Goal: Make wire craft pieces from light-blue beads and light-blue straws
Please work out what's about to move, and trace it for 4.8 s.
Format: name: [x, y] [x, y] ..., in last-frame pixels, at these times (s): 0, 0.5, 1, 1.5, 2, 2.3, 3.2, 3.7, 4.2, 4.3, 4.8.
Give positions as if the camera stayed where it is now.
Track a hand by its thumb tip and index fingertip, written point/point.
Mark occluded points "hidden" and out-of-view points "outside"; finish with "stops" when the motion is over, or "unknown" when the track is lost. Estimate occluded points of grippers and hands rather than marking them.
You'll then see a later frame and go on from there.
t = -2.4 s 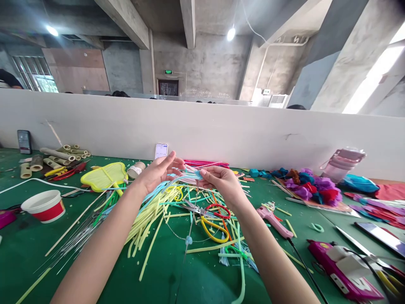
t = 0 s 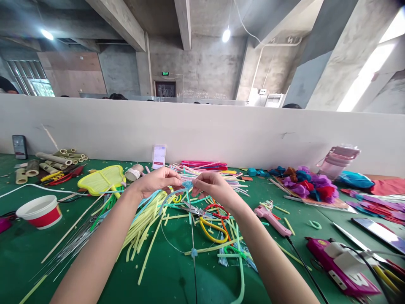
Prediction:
wire hoop craft piece with light-blue wrapping: [191, 220] [184, 221] [178, 238] [179, 237] [179, 238] [180, 239] [184, 238] [185, 237] [183, 237] [181, 236] [182, 223]
scissors with red and yellow handles: [208, 218] [208, 218] [206, 217] [213, 203] [215, 208] [212, 213] [213, 212] [211, 212] [211, 215] [211, 214] [199, 216]
left hand: [185, 182]/[183, 186] [190, 186]/[186, 189] [180, 204]/[178, 204] [179, 206]/[178, 203] [182, 206]/[179, 206] [182, 208]/[180, 208] [179, 206]/[184, 200] [179, 207]/[183, 201] [179, 205]/[183, 200] [179, 204]/[183, 199] [170, 195]/[174, 191]
right hand: [190, 180]/[194, 187] [195, 181]/[194, 189] [212, 225]/[207, 209] [213, 207]/[214, 195] [214, 211]/[215, 202] [212, 217]/[209, 204] [216, 216]/[208, 204] [214, 218]/[207, 205] [215, 221]/[208, 208] [214, 221]/[208, 208] [195, 220]/[200, 210]

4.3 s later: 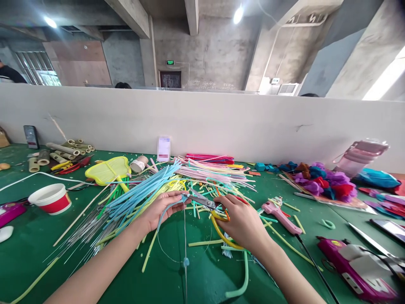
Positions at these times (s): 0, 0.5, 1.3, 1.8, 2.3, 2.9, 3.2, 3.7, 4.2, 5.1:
wire hoop craft piece with light-blue wrapping: [185, 230] [187, 216] [189, 218] [189, 219] [187, 217] [180, 187] [169, 154] [183, 170] [186, 177] [195, 184]
scissors with red and yellow handles: [216, 209] [204, 211] [204, 207] [198, 205] [195, 205] [230, 194] [221, 209] [223, 213] stops
left hand: [183, 197]/[187, 192] [175, 188]/[178, 184] [177, 191]/[179, 187] [176, 192]/[178, 188] [176, 193]/[178, 189] [167, 158]/[170, 154] [158, 133]/[163, 126] [181, 157]/[194, 156] [186, 161]/[196, 161] [161, 133]/[175, 147]
right hand: [220, 216]/[214, 203] [200, 215]/[205, 205] [203, 211]/[204, 197] [199, 206]/[202, 203] [194, 205]/[202, 204] [218, 188]/[225, 191] [220, 193]/[215, 183] [196, 165]/[193, 172] [197, 169]/[197, 172] [215, 153]/[216, 163]

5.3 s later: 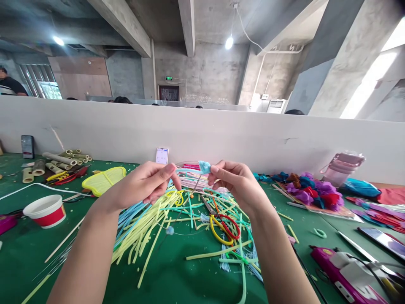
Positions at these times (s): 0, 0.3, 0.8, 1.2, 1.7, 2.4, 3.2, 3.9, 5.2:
wire hoop craft piece with light-blue wrapping: [190, 196] [190, 195] [197, 214] [192, 211] [192, 235] [188, 218] [196, 203] [199, 203] [200, 214]
left hand: [175, 163]/[177, 188] [179, 164]/[170, 181] [172, 165]/[176, 173] [164, 182]/[160, 186] [164, 156]/[161, 160] [187, 188]/[180, 183] [167, 181]/[164, 180] [182, 192]/[177, 184] [163, 175]/[166, 171]
right hand: [209, 167]/[210, 176] [201, 176]/[198, 181] [203, 168]/[202, 180] [206, 164]/[204, 178] [191, 183]/[188, 191] [193, 175]/[190, 184] [208, 165]/[204, 170] [206, 166]/[205, 171] [204, 172]/[202, 178]

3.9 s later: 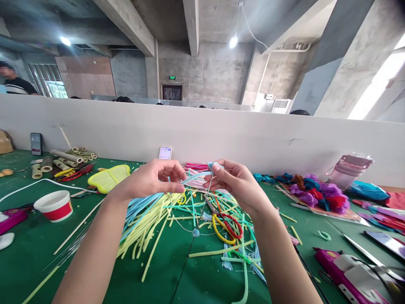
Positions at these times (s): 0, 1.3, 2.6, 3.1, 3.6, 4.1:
wire hoop craft piece with light-blue wrapping: [204, 201] [205, 212] [200, 215] [195, 215] [188, 210] [190, 212]
left hand: [187, 190]/[182, 182] [169, 173]/[171, 169] [192, 167]/[190, 179] [192, 160]/[189, 174] [194, 169]/[192, 176] [196, 176]/[191, 175]
right hand: [211, 164]/[210, 170] [209, 170]/[207, 177] [199, 177]/[197, 183] [194, 177]/[194, 183] [201, 166]/[188, 175] [198, 170]/[193, 182]

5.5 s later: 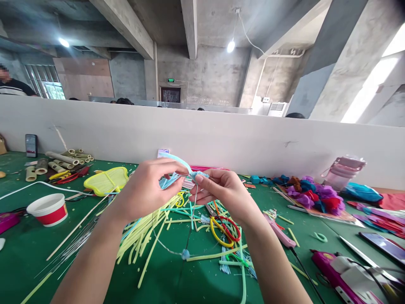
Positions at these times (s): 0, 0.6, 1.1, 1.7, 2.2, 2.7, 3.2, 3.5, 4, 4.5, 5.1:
wire hoop craft piece with light-blue wrapping: [192, 215] [193, 230] [192, 235] [191, 203] [180, 173] [169, 167] [158, 206] [160, 207] [161, 207] [160, 208] [165, 208]
scissors with red and yellow handles: [219, 224] [219, 224] [219, 224] [219, 224] [219, 224] [218, 221] [220, 217] [224, 212] [210, 220] [204, 224] [208, 221]
left hand: [184, 177]/[190, 178] [191, 176]/[188, 186] [188, 186]/[179, 191] [196, 172]/[199, 165] [204, 172]/[206, 162] [191, 170]/[195, 167] [182, 203]/[187, 199] [184, 202]/[186, 198] [183, 201]/[184, 196] [178, 198]/[180, 193] [186, 203]/[188, 198]
right hand: [194, 176]/[194, 187] [192, 181]/[188, 190] [184, 189]/[181, 193] [207, 160]/[200, 166] [209, 165]/[202, 168] [219, 214]/[219, 209] [222, 212]/[222, 204] [214, 206]/[219, 200] [204, 220]/[210, 207] [206, 232]/[200, 215] [204, 222]/[204, 210]

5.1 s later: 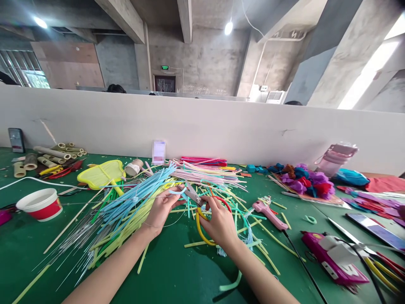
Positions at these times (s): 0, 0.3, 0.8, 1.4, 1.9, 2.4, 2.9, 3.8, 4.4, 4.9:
wire hoop craft piece with light-blue wrapping: [161, 198] [161, 200] [160, 200] [161, 200] [164, 202] [170, 208] [170, 208] [171, 205] [171, 214] [186, 225]
scissors with red and yellow handles: [204, 209] [202, 206] [201, 206] [203, 211] [209, 210] [217, 209] stops
left hand: [181, 192]/[184, 188] [181, 193]/[183, 190] [182, 193]/[183, 190] [182, 196]/[185, 192] [184, 200]/[189, 195] [190, 210]/[195, 207] [191, 210]/[194, 207] [188, 200]/[186, 208] [185, 201]/[185, 201] [189, 208]/[194, 207]
right hand: [201, 211]/[200, 199] [200, 209]/[202, 195] [203, 210]/[200, 198] [204, 212]/[202, 208] [211, 208]/[209, 205] [197, 205]/[195, 211] [196, 207]/[196, 212] [205, 195]/[197, 204] [203, 197]/[193, 202] [204, 198]/[195, 199]

